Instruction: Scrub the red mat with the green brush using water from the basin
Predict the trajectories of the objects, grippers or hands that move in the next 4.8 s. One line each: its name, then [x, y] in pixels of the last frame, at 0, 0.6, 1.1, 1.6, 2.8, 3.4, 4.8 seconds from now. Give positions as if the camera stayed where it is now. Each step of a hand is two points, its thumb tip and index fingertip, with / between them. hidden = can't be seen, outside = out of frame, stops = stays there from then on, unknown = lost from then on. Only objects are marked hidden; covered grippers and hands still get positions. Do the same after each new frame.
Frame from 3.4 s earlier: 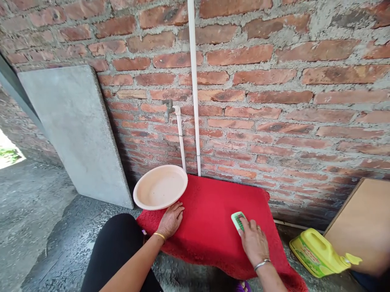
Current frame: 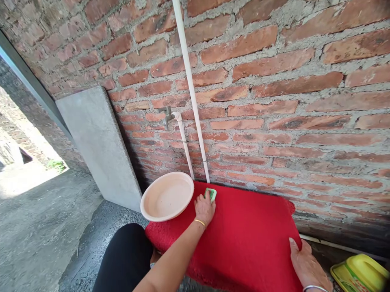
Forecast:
green scrub brush: [210, 197] [209, 191] [230, 201] [213, 203] [227, 229] [237, 243] [229, 217]
left hand: [212, 203]/[208, 192] [212, 195]/[207, 187] [231, 205]/[227, 193] [216, 211]/[212, 199] [226, 237]/[227, 224] [235, 249]/[235, 234] [230, 223]/[229, 209]

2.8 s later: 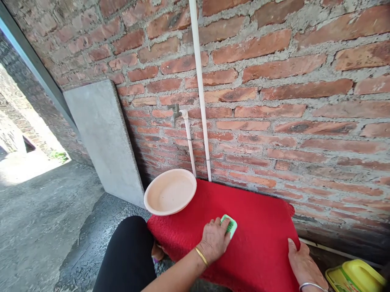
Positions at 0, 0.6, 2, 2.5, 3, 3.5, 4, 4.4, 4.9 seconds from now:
green scrub brush: [227, 227] [236, 241] [229, 216] [211, 194] [234, 198] [257, 209] [234, 200] [273, 232] [233, 212]
left hand: [226, 234]/[227, 222] [234, 247]/[236, 232] [231, 221]/[229, 208] [215, 197]/[212, 189] [237, 203]/[233, 194] [260, 213]/[255, 203] [238, 202]/[234, 194] [273, 225]/[271, 217] [234, 218]/[232, 208]

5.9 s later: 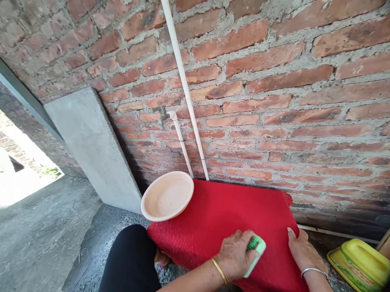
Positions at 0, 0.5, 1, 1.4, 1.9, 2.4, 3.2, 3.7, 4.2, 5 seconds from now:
green scrub brush: [253, 252] [226, 236] [186, 228] [231, 255] [206, 223] [187, 230] [183, 224] [210, 237] [233, 253] [238, 258]
left hand: [254, 253]/[252, 236] [226, 243]/[224, 228] [189, 227]/[188, 217] [233, 258]/[232, 237] [207, 227]/[205, 214] [187, 228]/[187, 217] [183, 226]/[184, 215] [210, 237]/[209, 223] [232, 260]/[231, 239] [239, 257]/[237, 237]

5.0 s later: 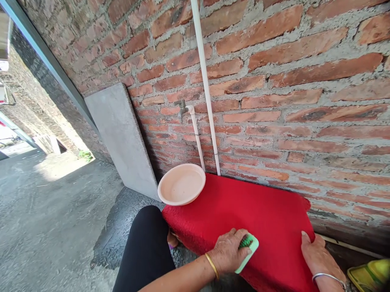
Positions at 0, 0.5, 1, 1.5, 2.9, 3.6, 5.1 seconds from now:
green scrub brush: [246, 250] [240, 235] [223, 216] hidden [250, 242] [258, 248] [222, 218]
left hand: [247, 249]/[246, 232] [240, 241]/[239, 225] [225, 217]/[223, 206] unknown

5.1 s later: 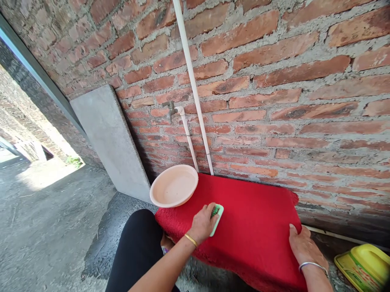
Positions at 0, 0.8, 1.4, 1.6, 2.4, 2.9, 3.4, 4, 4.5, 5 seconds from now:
green scrub brush: [215, 217] [217, 215] [204, 213] [209, 220] [231, 217] [215, 204] [224, 209] [235, 219] [236, 216] [231, 220]
left hand: [216, 216]/[215, 205] [217, 214]/[216, 204] [204, 212]/[204, 203] [210, 219]/[209, 209] [231, 220]/[231, 209] [216, 204]/[215, 196] [225, 209]/[225, 200] [236, 218]/[236, 209] [237, 221]/[236, 210] [231, 220]/[230, 209]

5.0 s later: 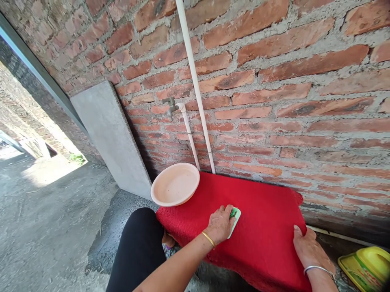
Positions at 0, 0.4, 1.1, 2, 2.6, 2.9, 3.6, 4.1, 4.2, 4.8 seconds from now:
green scrub brush: [233, 220] [247, 235] [257, 249] [213, 208] [210, 204] [217, 210] [212, 204] [239, 222] [223, 211] [252, 229]
left hand: [233, 220]/[232, 208] [249, 235]/[249, 221] [261, 251]/[259, 234] [213, 207]/[213, 198] [209, 204]/[209, 196] [217, 212]/[217, 203] [212, 203]/[211, 196] [239, 222]/[239, 211] [223, 210]/[223, 201] [255, 237]/[254, 223]

